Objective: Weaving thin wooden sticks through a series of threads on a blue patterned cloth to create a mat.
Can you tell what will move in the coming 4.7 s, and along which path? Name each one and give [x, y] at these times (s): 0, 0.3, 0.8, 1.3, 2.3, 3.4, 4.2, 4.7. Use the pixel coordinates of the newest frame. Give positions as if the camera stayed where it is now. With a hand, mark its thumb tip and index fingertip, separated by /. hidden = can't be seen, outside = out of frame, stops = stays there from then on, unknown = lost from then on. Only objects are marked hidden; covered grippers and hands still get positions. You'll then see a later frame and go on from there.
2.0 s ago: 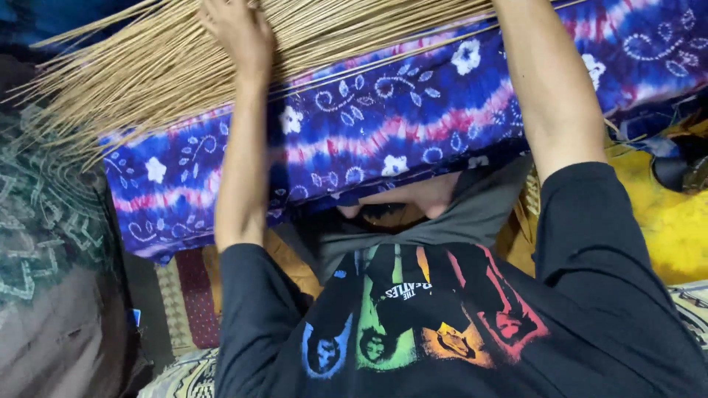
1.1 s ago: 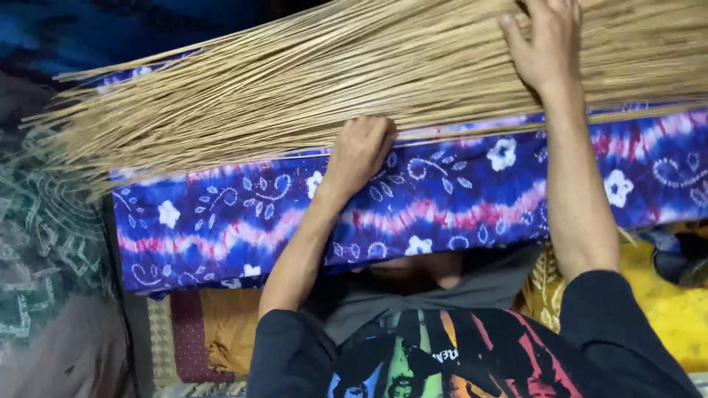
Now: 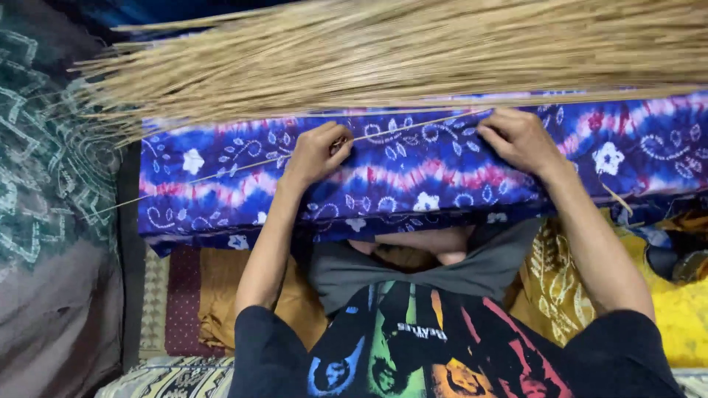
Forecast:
thin wooden stick: [308, 150] [325, 148] [258, 146] [275, 144] [299, 131] [271, 132] [270, 134] [290, 132]
left hand: [353, 142]/[351, 140] [361, 137]/[363, 139] [401, 116]/[400, 114] [403, 126]/[401, 121] [400, 96]/[404, 94] [406, 107]/[406, 110] [409, 112]/[408, 116] [399, 106]/[400, 107]
right hand: [479, 125]/[480, 125] [485, 95]/[491, 86] [430, 108]/[431, 106] [430, 118]/[427, 113] [442, 89]/[443, 89] [431, 104]/[429, 99] [426, 96]/[429, 107] [423, 103]/[420, 96]

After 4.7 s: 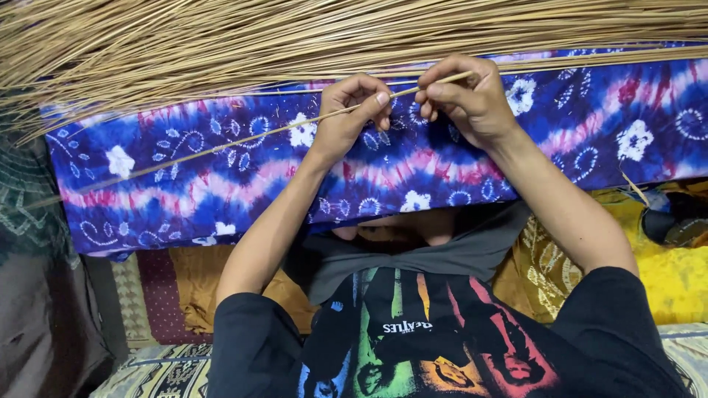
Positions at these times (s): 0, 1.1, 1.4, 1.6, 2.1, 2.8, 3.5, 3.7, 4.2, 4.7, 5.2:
thin wooden stick: [241, 142] [226, 157] [225, 154] [227, 156] [228, 150] [225, 131] [270, 127] [269, 128] [248, 132] [253, 140] [261, 145]
left hand: [390, 97]/[390, 98] [392, 101]/[392, 106] [397, 104]/[397, 106] [402, 108]/[401, 110] [396, 104]/[397, 105] [389, 100]/[389, 99] [386, 95]/[385, 96] [385, 94]/[385, 94] [390, 97]/[389, 97] [390, 97]/[391, 93] [388, 102]/[386, 97]
right hand: [423, 94]/[419, 82] [450, 75]/[449, 73] [413, 102]/[414, 101] [419, 100]/[418, 104] [423, 101]/[423, 101] [436, 89]/[439, 92] [426, 94]/[425, 87] [432, 89]/[432, 83] [424, 86]/[419, 88] [424, 87]/[420, 86] [428, 91]/[431, 83]

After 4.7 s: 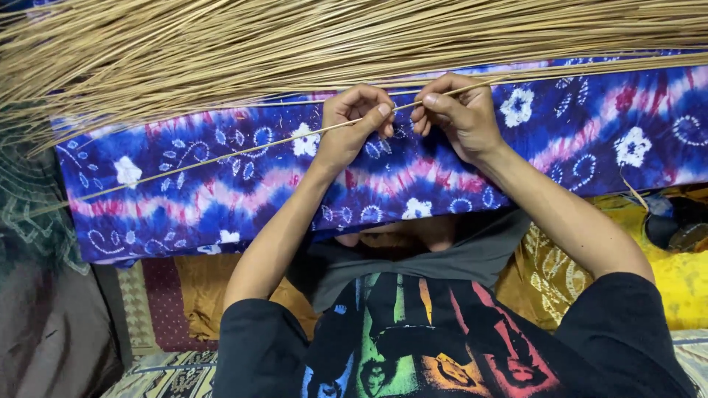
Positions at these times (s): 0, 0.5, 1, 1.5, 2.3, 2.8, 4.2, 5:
thin wooden stick: [257, 148] [264, 153] [272, 144] [289, 139] [297, 137] [305, 137] [327, 124] [348, 120]
left hand: [390, 106]/[391, 102] [388, 111]/[386, 106] [390, 115]/[388, 109] [391, 117]/[389, 110] [397, 119]/[395, 112] [397, 121]/[396, 113] [392, 117]/[390, 110] [390, 112]/[390, 103]
right hand: [423, 96]/[420, 95] [427, 100]/[430, 92] [431, 103]/[433, 98] [427, 109]/[427, 102] [419, 113]/[417, 108] [410, 121]/[409, 114] [418, 114]/[416, 106] [403, 110]/[409, 103]

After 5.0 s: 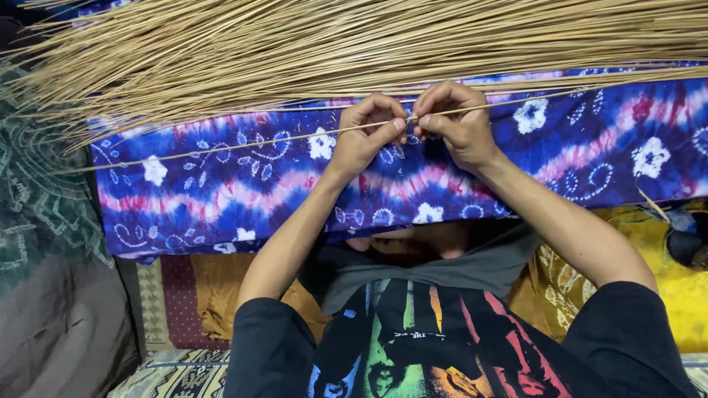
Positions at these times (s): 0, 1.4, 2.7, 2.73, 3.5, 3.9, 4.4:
thin wooden stick: [363, 126] [376, 123] [390, 119] [392, 119] [395, 118] [403, 118] [407, 117]
left hand: [404, 119]/[404, 110] [405, 123]/[403, 116] [398, 121]/[397, 116] [398, 122]/[397, 116] [397, 121]/[397, 110] [388, 114]/[385, 112] [388, 119]/[385, 115]
right hand: [416, 117]/[422, 111] [418, 117]/[423, 114] [423, 118]/[428, 113] [423, 118]/[428, 113] [434, 113]/[438, 109] [439, 114]/[441, 111] [432, 113]/[435, 112]

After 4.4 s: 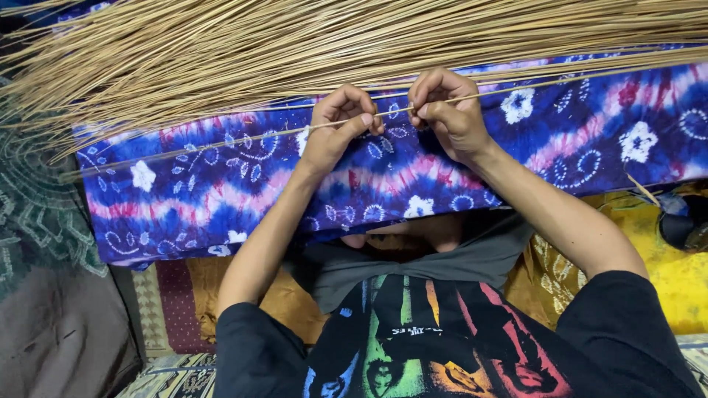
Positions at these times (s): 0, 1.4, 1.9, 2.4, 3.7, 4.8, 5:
thin wooden stick: [393, 112] [425, 108] [437, 107] [447, 104] [493, 101] [528, 98] [540, 98]
right hand: [417, 107]/[420, 106] [388, 116]/[391, 111] [393, 113]/[397, 109] [391, 115]/[394, 110] [390, 117]/[393, 113] [390, 119]/[392, 116] [398, 114]/[400, 111]

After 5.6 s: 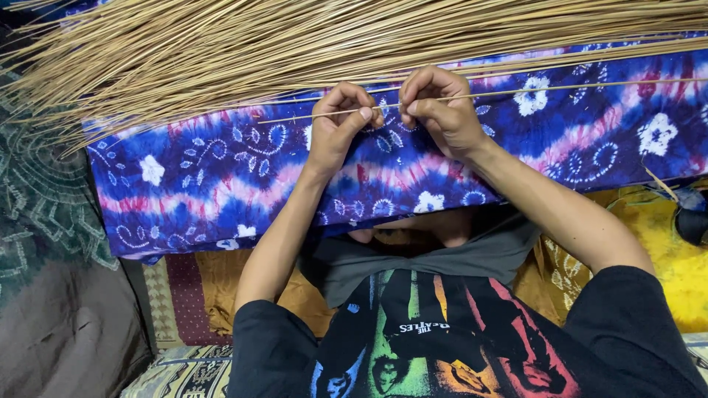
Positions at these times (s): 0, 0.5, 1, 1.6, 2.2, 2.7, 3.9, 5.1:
thin wooden stick: [577, 86] [596, 82] [611, 74] [622, 74] [627, 83] [624, 77] [568, 72] [514, 74]
left hand: [374, 108]/[369, 105] [376, 110]/[370, 106] [374, 109]/[369, 106] [381, 113]/[375, 109] [333, 94]/[330, 91] [324, 81]/[327, 96] [359, 104]/[353, 102] [362, 107]/[358, 107]

